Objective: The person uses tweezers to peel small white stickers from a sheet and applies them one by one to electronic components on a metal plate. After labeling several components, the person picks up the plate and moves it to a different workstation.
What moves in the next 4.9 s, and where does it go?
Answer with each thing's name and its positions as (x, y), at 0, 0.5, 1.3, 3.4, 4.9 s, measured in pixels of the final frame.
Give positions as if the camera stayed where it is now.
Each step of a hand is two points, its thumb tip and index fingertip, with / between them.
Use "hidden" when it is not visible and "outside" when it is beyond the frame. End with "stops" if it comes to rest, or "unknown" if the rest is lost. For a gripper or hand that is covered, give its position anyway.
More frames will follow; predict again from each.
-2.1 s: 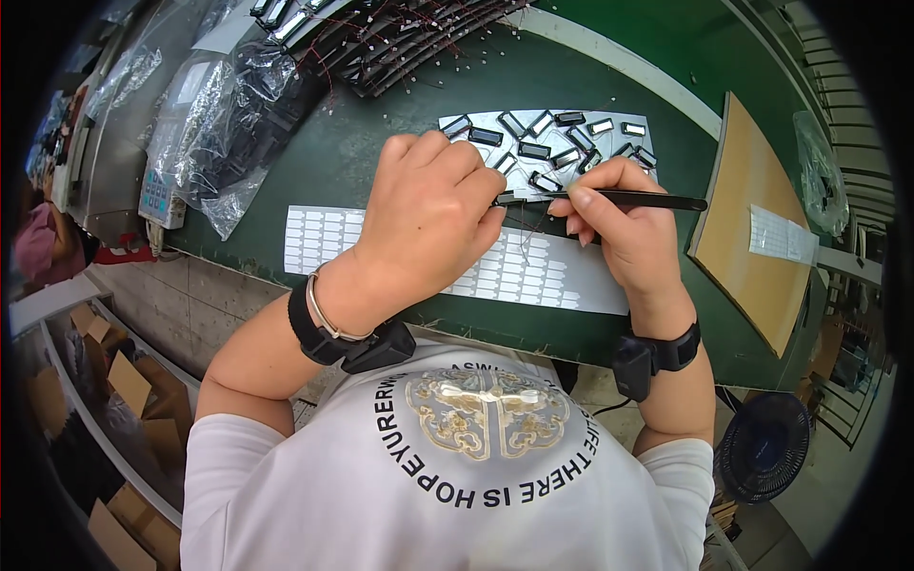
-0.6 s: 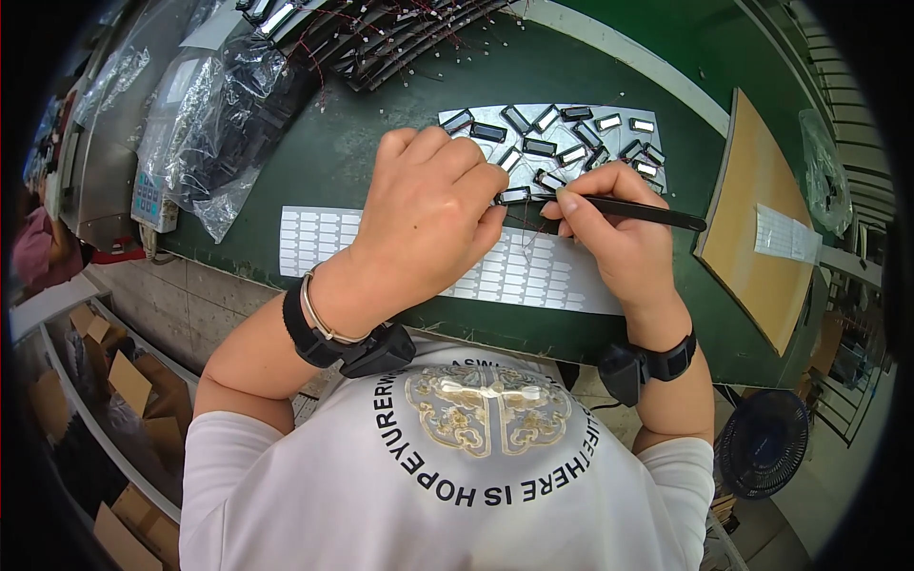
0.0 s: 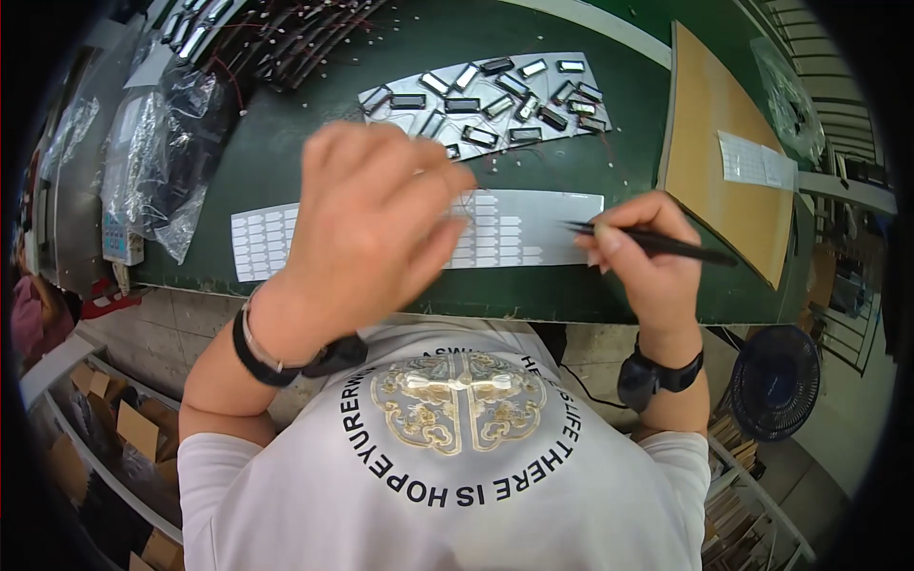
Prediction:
black tweezers: (651, 241) (621, 275) (621, 270) (515, 109) (643, 262)
small white sticker: (531, 251) (531, 251) (531, 254) (409, 163) (405, 159)
left hand: (439, 220)/(455, 181) (474, 298)/(509, 260) (475, 295)/(504, 266) (396, 185)/(394, 160) (449, 309)/(474, 289)
right hand: (598, 232)/(608, 225) (572, 266)/(579, 258) (576, 265)/(582, 263) (455, 139)/(462, 135) (599, 259)/(608, 243)

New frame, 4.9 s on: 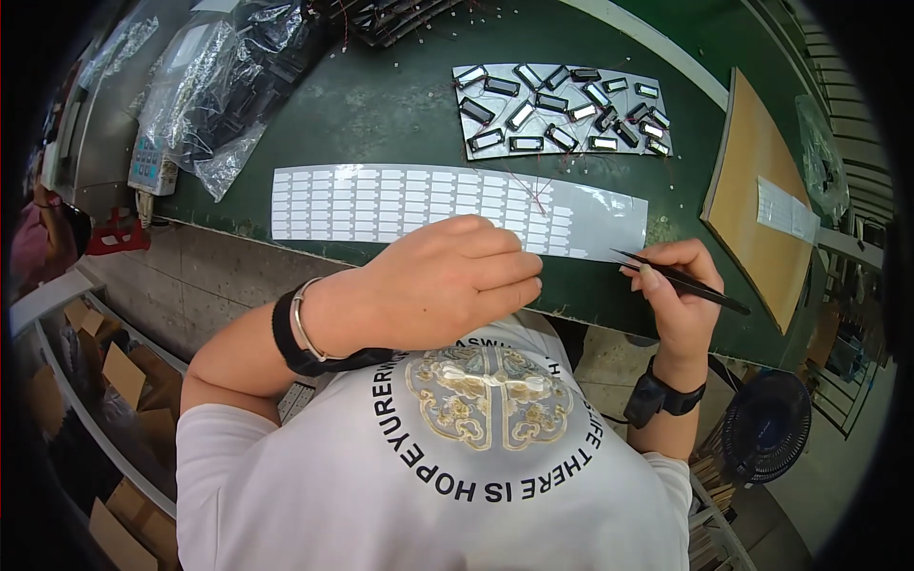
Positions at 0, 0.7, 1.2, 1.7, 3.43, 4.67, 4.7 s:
black tweezers: (681, 281) (660, 285) (655, 286) (656, 283) (615, 64) (597, 55) (597, 55)
small white sticker: (578, 253) (578, 253) (578, 253) (575, 253) (514, 106) stops
left hand: (495, 296)/(525, 280) (511, 290)/(543, 267) (508, 296)/(541, 270) unknown
right hand: (642, 272)/(652, 259) (615, 271)/(622, 260) (607, 270)/(617, 266) (612, 274)/(618, 268) (566, 93)/(578, 94) (558, 91)/(565, 91) (558, 91)/(565, 91)

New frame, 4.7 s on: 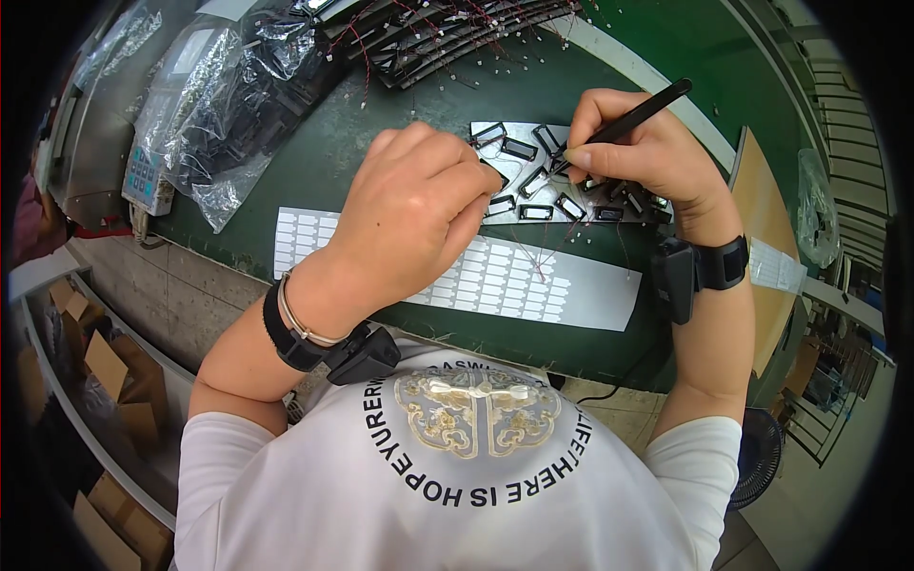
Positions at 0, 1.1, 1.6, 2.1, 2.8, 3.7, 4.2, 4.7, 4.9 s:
black tweezers: (623, 126) (623, 122) (735, 279) (638, 313) (642, 305) (692, 286) (627, 241) (617, 235) (617, 236)
small white sticker: hidden hidden hidden (555, 273) (555, 273) (608, 224) (527, 185) (512, 176) (513, 177)
left hand: (473, 196)/(486, 190) (489, 211)/(521, 185) (486, 334)/(520, 318) (476, 338)/(505, 320) (475, 336)/(504, 326) (462, 311)/(490, 298) (486, 179)/(507, 161) (481, 175)/(499, 162) (483, 173)/(498, 164)
right hand: (578, 160)/(583, 158) (568, 153)/(579, 150) (701, 274)/(700, 257) (596, 297)/(605, 286) (597, 289)/(602, 281) (673, 262)/(671, 257) (574, 201)/(579, 198) (563, 195)/(568, 192) (562, 197)/(567, 194)

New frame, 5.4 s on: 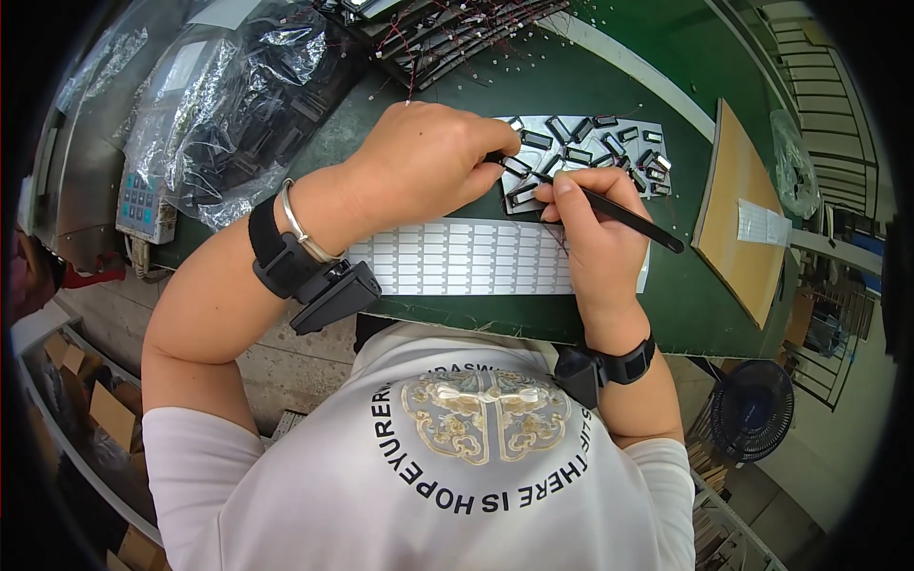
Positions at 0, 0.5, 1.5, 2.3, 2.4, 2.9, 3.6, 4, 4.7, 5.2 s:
black tweezers: (614, 210) (610, 211) (677, 238) (650, 277) (649, 274) (652, 274) (676, 170) (640, 148) (634, 150) (629, 152)
small white sticker: hidden hidden hidden (573, 258) (573, 258) (576, 261) (579, 146) (541, 138) stops
left hand: (491, 166)/(502, 154) (491, 168)/(509, 149) (468, 198)/(510, 171) (488, 309)/(528, 288) (486, 307)/(525, 288) (488, 312)/(523, 289) (497, 133)/(505, 119) (513, 140)/(518, 125) stops
right hand: (560, 181)/(565, 180) (555, 181)/(561, 183) (634, 209)/(631, 206) (608, 267)/(612, 262) (607, 266)/(612, 261) (609, 268)/(613, 264) (632, 152)/(629, 152) (587, 136)/(586, 136) unknown

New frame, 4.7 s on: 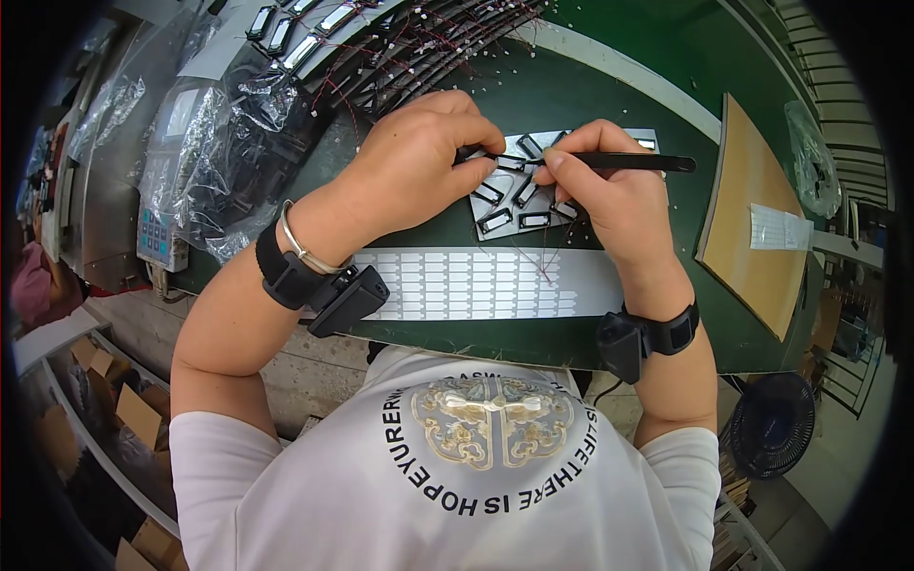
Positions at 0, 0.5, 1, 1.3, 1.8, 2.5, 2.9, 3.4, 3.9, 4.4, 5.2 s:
black tweezers: (615, 163) (612, 164) (615, 167) (673, 190) (642, 309) (642, 298) (711, 315) (587, 79) (563, 92) (563, 96) (563, 103)
small white sticker: hidden hidden hidden hidden (562, 288) (559, 291) (624, 328) (505, 146) (489, 170) (493, 174) (499, 179)
left hand: (485, 164)/(492, 151) (487, 164)/(491, 150) (489, 165)/(493, 150) (487, 162)/(496, 146) (479, 340)/(514, 322) (469, 340)/(503, 316) (465, 331)/(491, 318) (463, 166)/(459, 153) (477, 196)/(470, 176) (476, 217)/(473, 197) (473, 217)/(475, 205)

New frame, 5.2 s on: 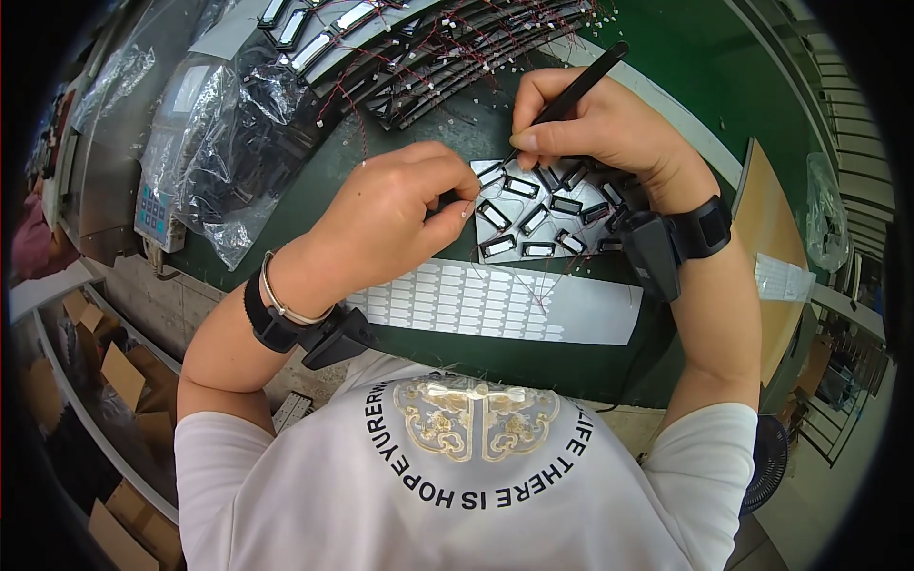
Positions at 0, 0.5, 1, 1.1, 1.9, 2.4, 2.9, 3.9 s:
black tweezers: (566, 103) (562, 97) (561, 97) (560, 97) (565, 88) (676, 284) (612, 316) (664, 306)
small white sticker: (491, 174) (491, 175) (489, 174) (489, 174) (489, 169) (475, 156) stops
small white sticker: hidden hidden hidden hidden hidden (538, 292) (538, 292) (584, 257)
left hand: (463, 208)/(467, 196) (460, 206)/(463, 194) (461, 205)/(462, 195) (460, 205)/(462, 194) (445, 209)/(479, 177) (432, 270)/(474, 248) (456, 312)/(495, 297) (461, 252)/(501, 243)

